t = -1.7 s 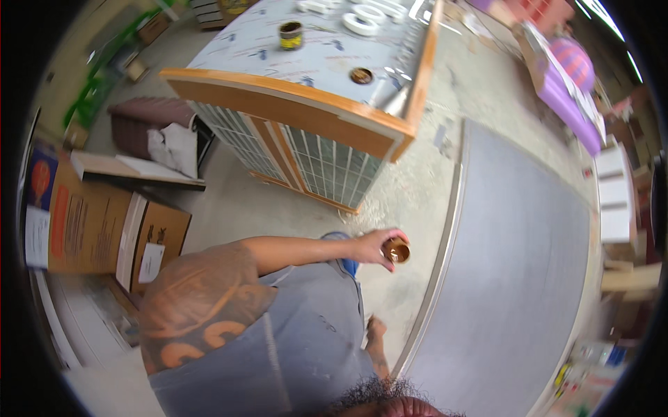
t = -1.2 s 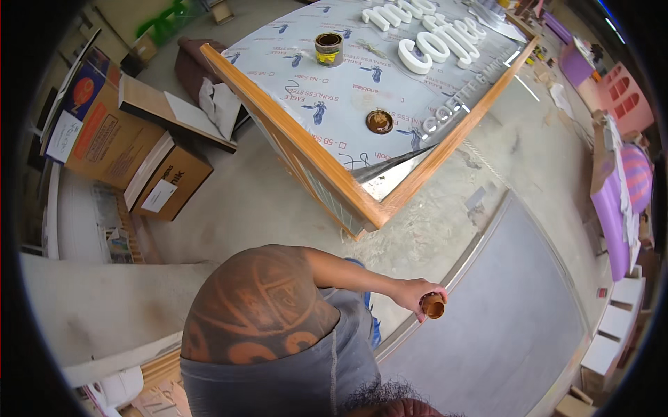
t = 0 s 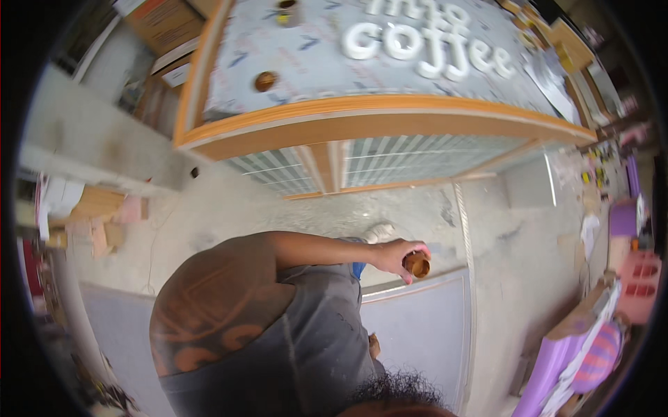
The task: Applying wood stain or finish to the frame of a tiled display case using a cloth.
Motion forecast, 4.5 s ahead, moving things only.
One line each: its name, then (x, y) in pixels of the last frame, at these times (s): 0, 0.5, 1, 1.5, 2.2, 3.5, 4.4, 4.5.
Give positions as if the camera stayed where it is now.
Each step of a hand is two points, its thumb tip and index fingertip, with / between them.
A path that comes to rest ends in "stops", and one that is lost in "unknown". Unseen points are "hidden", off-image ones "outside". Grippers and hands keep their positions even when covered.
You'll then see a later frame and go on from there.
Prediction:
small cup of brown stain: (416, 265) (499, 220) (543, 217) (564, 201) (575, 189) (575, 162) hidden hidden
small stain-soaked cloth: hidden (412, 331) (478, 315) (522, 299) (550, 289) (576, 271) (566, 291) (567, 289)
left hand: (408, 283)/(427, 259) (494, 237)/(505, 220) (541, 230)/(546, 216) (564, 213)/(565, 198) (578, 200)/(576, 185) (577, 165)/(575, 155) (584, 190)/(581, 182) (585, 190)/(583, 181)
right hand: (375, 335)/(371, 337) (422, 324)/(417, 326) (467, 306)/(463, 308) (523, 296)/(520, 298) (550, 286)/(548, 287) (576, 269)/(574, 271) (568, 288)/(564, 290) (568, 287)/(565, 288)

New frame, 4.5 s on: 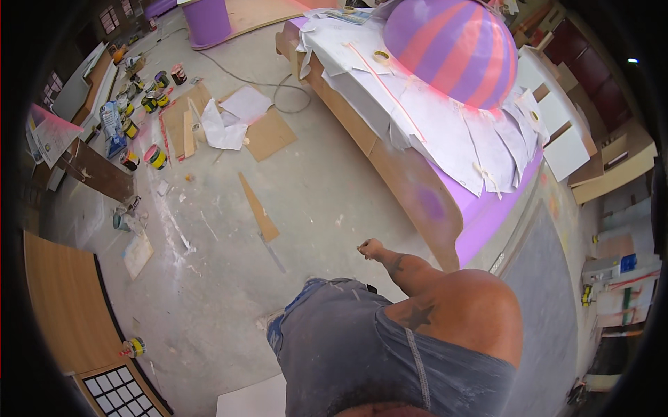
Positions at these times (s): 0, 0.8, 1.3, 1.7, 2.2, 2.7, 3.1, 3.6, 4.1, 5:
small cup of brown stain: hidden hidden hidden outside outside (262, 416) (260, 414) outside outside outside
small stain-soaked cloth: (361, 248) (362, 246) (366, 251) hidden hidden hidden hidden hidden (300, 323) (305, 372)
left hand: outside outside (244, 413)/outside outside outside (256, 407)/outside (255, 405)/outside outside outside outside
right hand: (357, 249)/(360, 252) (356, 246)/(360, 250) (361, 252)/(364, 255) (363, 240)/(364, 241) (338, 239)/(339, 237) (319, 258)/(320, 255) (334, 251)/(336, 248) (319, 263)/(320, 259) (298, 330)/(299, 322) (302, 377)/(305, 370)

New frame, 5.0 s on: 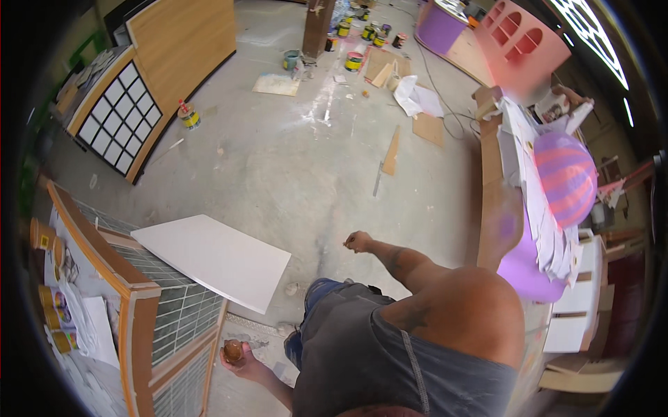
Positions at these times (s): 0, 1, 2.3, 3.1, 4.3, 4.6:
small cup of brown stain: (234, 351) (215, 328) (213, 338) (221, 327) (253, 314) (235, 329)
small stain-soaked cloth: (348, 244) (363, 322) (363, 318) hidden (381, 321) (375, 320)
left hand: (244, 344)/(222, 348) (232, 331)/(206, 317) (230, 340)/(203, 328) (237, 330)/(212, 316) (267, 322)/(250, 304) (252, 336)/(231, 320)
right hand: (343, 244)/(347, 244) (359, 320)/(360, 324) (359, 315)/(360, 316) (354, 309)/(355, 309) (377, 319)/(379, 320) (374, 321)/(375, 322)

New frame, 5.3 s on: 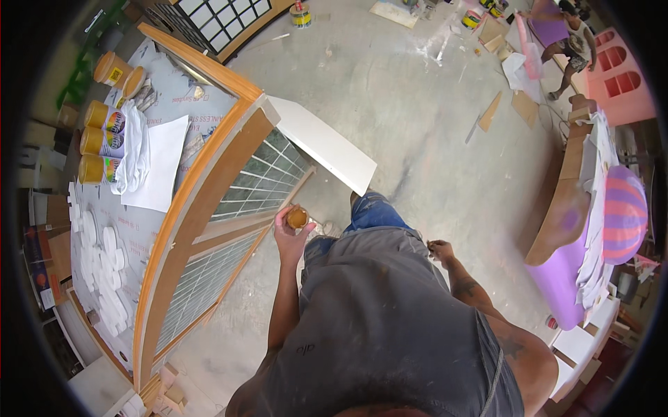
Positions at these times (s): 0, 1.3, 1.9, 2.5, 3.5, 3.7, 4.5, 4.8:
small cup of brown stain: (296, 217) (284, 224) (258, 239) (86, 307) (183, 290) (235, 270) (282, 211) (323, 157)
small stain-soaked cloth: (430, 246) (417, 243) hidden hidden (428, 215) (417, 199) (380, 101) (375, 70)
left hand: (314, 226)/(290, 206) (303, 234)/(277, 214) (286, 257)/(245, 221) (81, 297)/(81, 288) (208, 340)/(154, 260) (260, 301)/(220, 242) (321, 223)/(255, 202) (366, 155)/(285, 156)
right hand: (427, 242)/(428, 245) (415, 240)/(414, 242) (420, 230)/(419, 232) (417, 224)/(415, 226) (426, 213)/(425, 215) (416, 197)/(416, 200) (381, 105)/(379, 106) (373, 76)/(373, 77)

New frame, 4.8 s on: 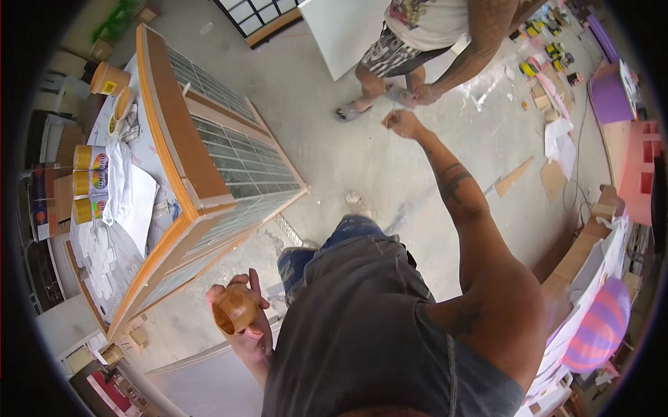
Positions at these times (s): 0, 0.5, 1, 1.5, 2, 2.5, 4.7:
small cup of brown stain: (236, 310) (254, 295) (272, 296) (274, 296) (297, 252) (295, 287) (424, 353)
small stain-soaked cloth: (389, 120) (376, 97) (363, 77) (415, 168) (417, 186) (410, 186) (446, 181)
left hand: (258, 335)/(217, 282) (282, 319)/(235, 273) (300, 319)/(252, 276) (303, 304)/(261, 268) (331, 264)/(287, 226) (328, 295)/(283, 266) (449, 345)/(404, 348)
right hand: (385, 127)/(385, 126) (411, 80)/(416, 81) (364, 77)/(369, 78) (410, 175)/(410, 175) (413, 185)/(410, 186) (405, 186)/(403, 187) (442, 183)/(442, 184)

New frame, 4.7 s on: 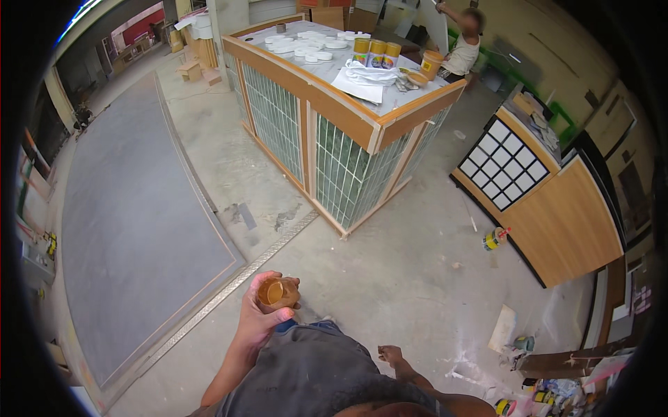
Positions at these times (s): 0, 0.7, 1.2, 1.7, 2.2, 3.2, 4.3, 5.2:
small cup of brown stain: (278, 293) (289, 298) (271, 274) (228, 207) (242, 168) (265, 145) (271, 144) (293, 187)
small stain-soaked cloth: (381, 351) (379, 356) (376, 351) (339, 265) (263, 161) (272, 150) (277, 149) (296, 189)
left hand: (294, 315)/(280, 274) (304, 317)/(291, 279) (290, 293)/(273, 254) (238, 222)/(232, 195) (244, 181)/(246, 158) (266, 155)/(270, 136) (266, 150)/(278, 139) (289, 196)/(297, 182)
right hand: (379, 348)/(377, 349) (377, 353)/(376, 356) (375, 347)/(373, 348) (336, 265)/(338, 266) (266, 163)/(268, 159) (271, 153)/(272, 152) (276, 150)/(278, 149) (294, 193)/(293, 191)

